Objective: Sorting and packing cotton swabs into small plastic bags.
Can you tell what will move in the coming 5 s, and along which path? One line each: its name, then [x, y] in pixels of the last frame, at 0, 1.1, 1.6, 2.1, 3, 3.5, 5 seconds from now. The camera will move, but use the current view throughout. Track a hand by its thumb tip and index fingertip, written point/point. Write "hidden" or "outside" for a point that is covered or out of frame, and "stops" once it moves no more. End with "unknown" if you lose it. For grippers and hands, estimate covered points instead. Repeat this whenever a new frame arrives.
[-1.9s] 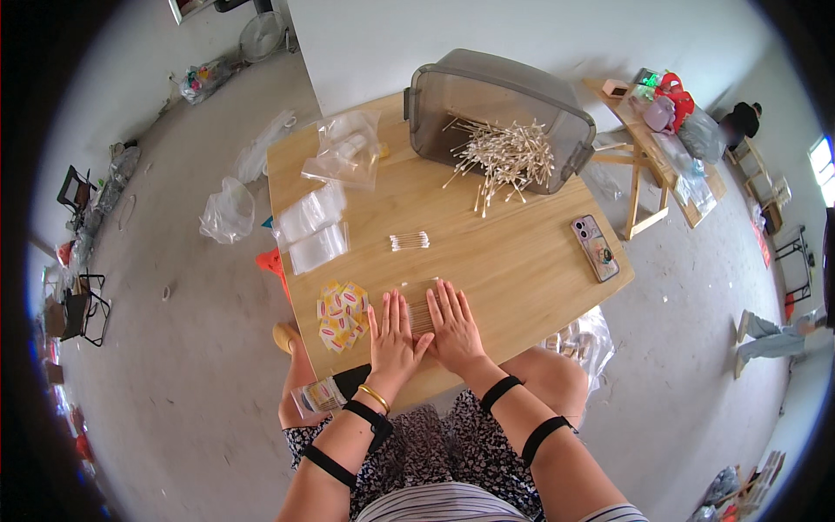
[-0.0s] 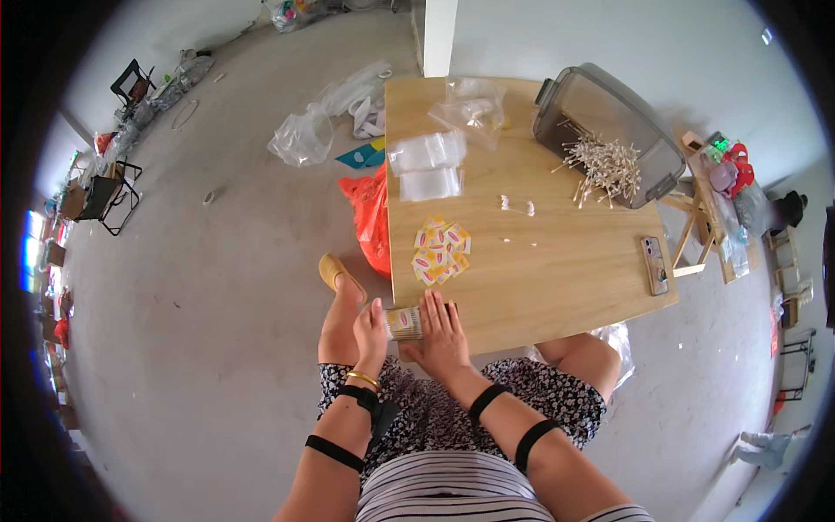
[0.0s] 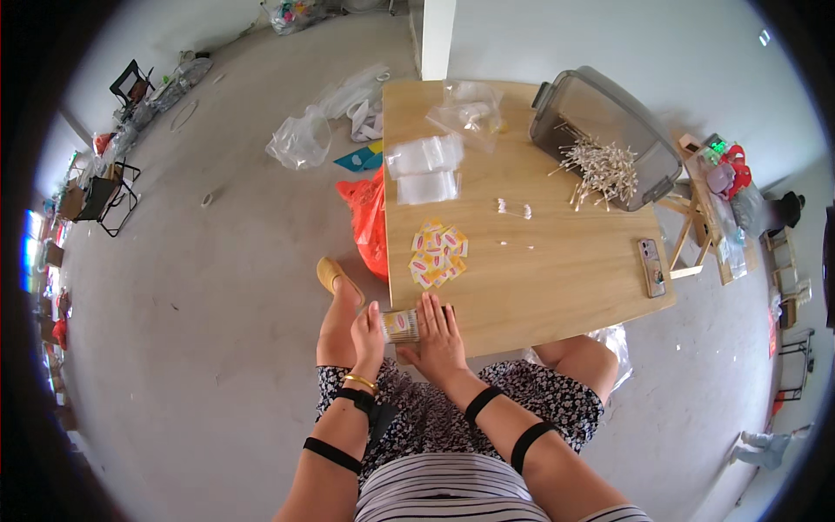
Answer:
bunch of wooden cotton swabs: [514, 209] [505, 209] [508, 239] [508, 265] [507, 269] [509, 261] [504, 258]
a few loose cotton swabs: [578, 196] [578, 196] [580, 190] [513, 230] [512, 231] [532, 239] hidden
left hand: [374, 302]/[379, 312] [508, 231]/[498, 201] [511, 268]/[501, 229] [514, 300]/[502, 257] [515, 293]/[500, 253] [514, 279]/[504, 237] [511, 280]/[504, 235]
right hand: [399, 349]/[422, 300] [521, 226]/[527, 223] [563, 198]/[579, 202] [510, 253]/[513, 250] [513, 242]/[515, 239] [533, 241]/[530, 238] [534, 284]/[539, 270]

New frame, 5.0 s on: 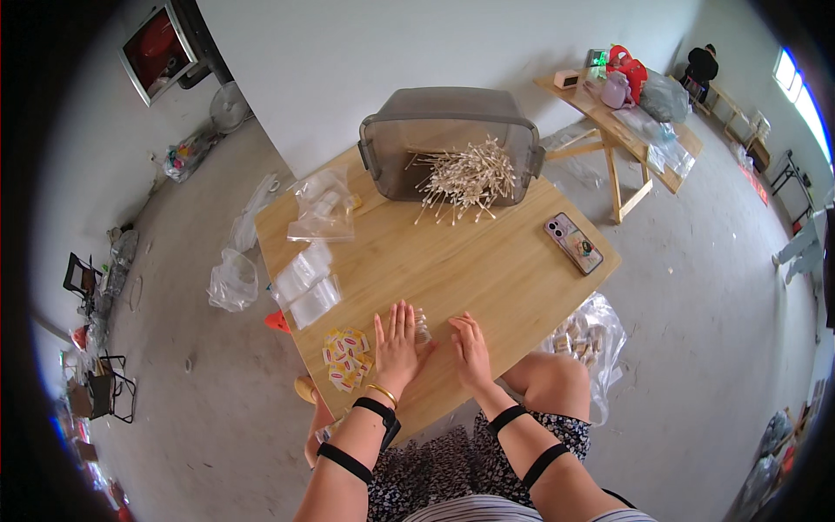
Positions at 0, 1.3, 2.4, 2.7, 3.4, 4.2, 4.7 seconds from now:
left hand: [436, 341]/[407, 304] [414, 347]/[379, 321] [439, 354]/[410, 320] [436, 365]/[410, 328] [422, 351]/[392, 323] [430, 347]/[406, 324] [433, 352]/[408, 326]
right hand: [454, 337]/[453, 321] [423, 357]/[437, 312] [435, 359]/[442, 317] [430, 385]/[440, 339] [426, 364]/[437, 319] [423, 346]/[423, 306] [430, 351]/[426, 309]

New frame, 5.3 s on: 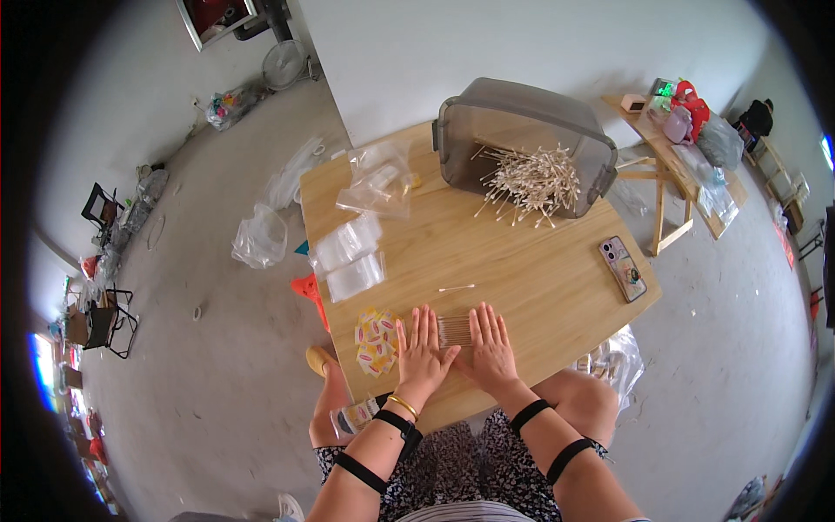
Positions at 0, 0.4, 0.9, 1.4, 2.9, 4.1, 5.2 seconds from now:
small clear plastic bag with label: [355, 416] [355, 416] [355, 416] [369, 410] [373, 413] [362, 412] [354, 415]
bunch of wooden cotton swabs: [454, 331] [458, 332] [450, 336] [400, 399] [380, 411] hidden hidden
left hand: [459, 346]/[430, 312] [471, 351]/[448, 313] [402, 367]/[377, 336] [346, 406]/[338, 402] [347, 401]/[353, 404] [369, 404]/[371, 400] [355, 410]/[359, 403]
right hand: [452, 355]/[474, 311] [448, 352]/[464, 311] [445, 354]/[459, 311] [408, 410]/[405, 376] [387, 431]/[392, 387] [399, 412]/[390, 405] [374, 404]/[370, 399]

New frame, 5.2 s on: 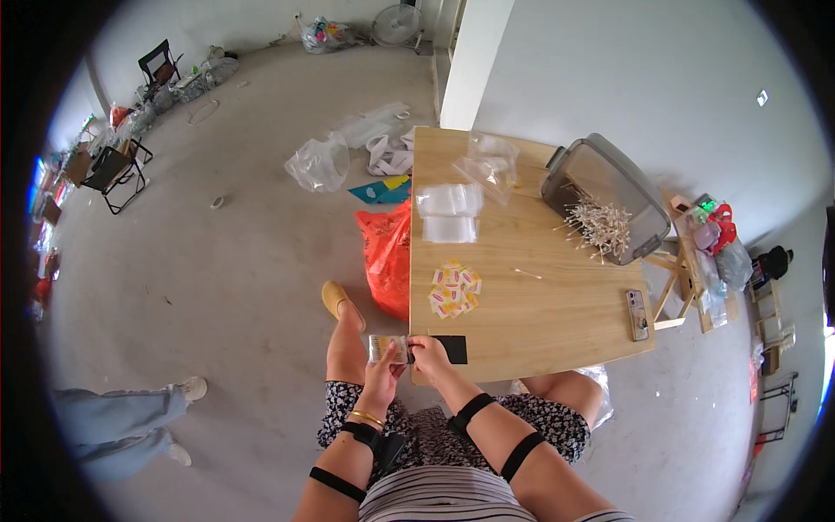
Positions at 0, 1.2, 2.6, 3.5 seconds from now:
small clear plastic bag with label: [389, 350] [468, 378] [473, 388] [479, 391]
left hand: [392, 345]/[394, 342] [473, 399]/[470, 382] [481, 399]/[468, 398] [485, 403]/[475, 389]
right hand: [409, 348]/[402, 342] [498, 388]/[501, 376] [491, 391]/[497, 376] [502, 380]/[510, 370]

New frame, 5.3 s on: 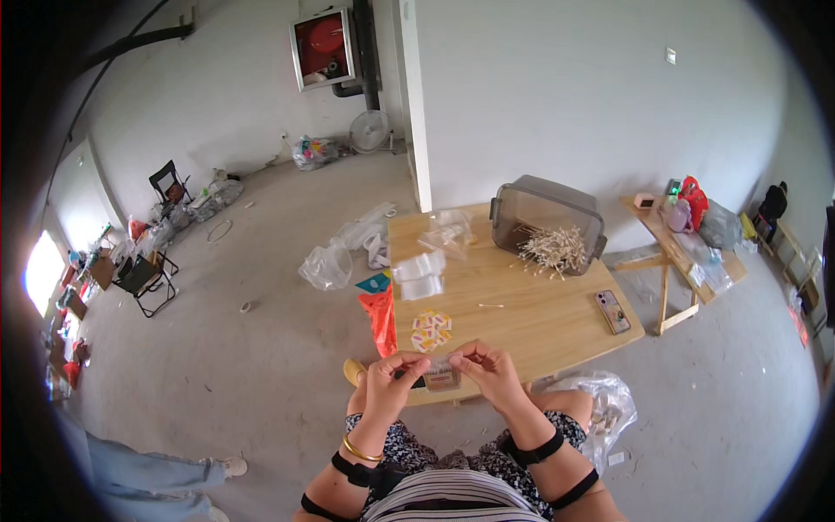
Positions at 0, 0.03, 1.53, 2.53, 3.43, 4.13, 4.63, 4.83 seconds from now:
left hand: [426, 363]/[428, 358] [426, 364]/[428, 359] [447, 377]/[436, 378] [452, 374]/[448, 365] [444, 363]/[442, 367] [449, 377]/[438, 380] [453, 380]/[444, 378] [454, 390]/[441, 382]
right hand: [454, 359]/[451, 356] [454, 360]/[451, 356] [451, 380]/[464, 383] [457, 373]/[460, 369] [458, 362]/[460, 363] [452, 379]/[464, 383] [451, 380]/[459, 378] [456, 375]/[458, 376]

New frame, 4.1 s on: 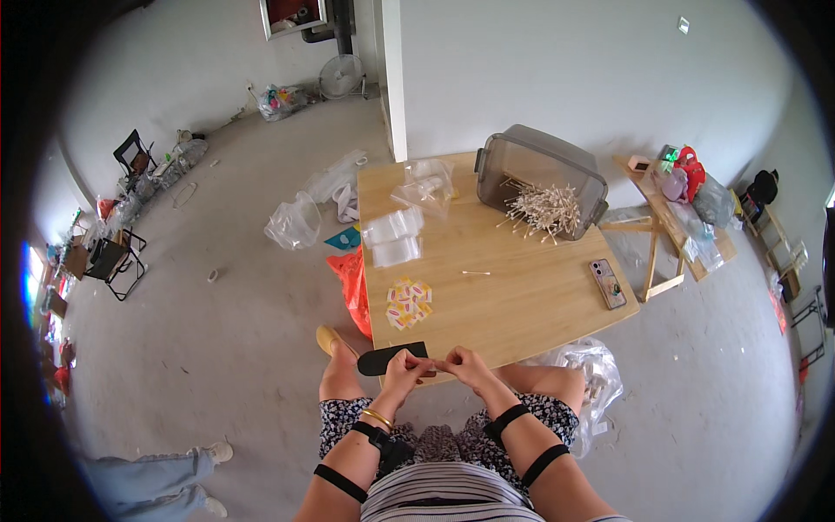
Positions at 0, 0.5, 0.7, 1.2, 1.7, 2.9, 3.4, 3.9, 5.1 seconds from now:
small clear plastic bag with label: [434, 367] [435, 365] [427, 365] [430, 369] [423, 374] [596, 353] [585, 407] hidden hidden
left hand: [430, 360]/[418, 364] [435, 363]/[424, 360] [437, 378]/[422, 368] [441, 383]/[432, 378] [428, 380]/[427, 362] [405, 378]/[398, 349] [409, 373]/[409, 354] [416, 377]/[420, 365] [379, 342]/[378, 335]
right hand: [433, 362]/[447, 365] [432, 364]/[441, 360] [438, 360]/[440, 360] [440, 373]/[445, 365] [444, 385]/[446, 371] [590, 364]/[587, 364] [579, 414]/[570, 421] [576, 387]/[570, 389] [464, 331]/[475, 318]

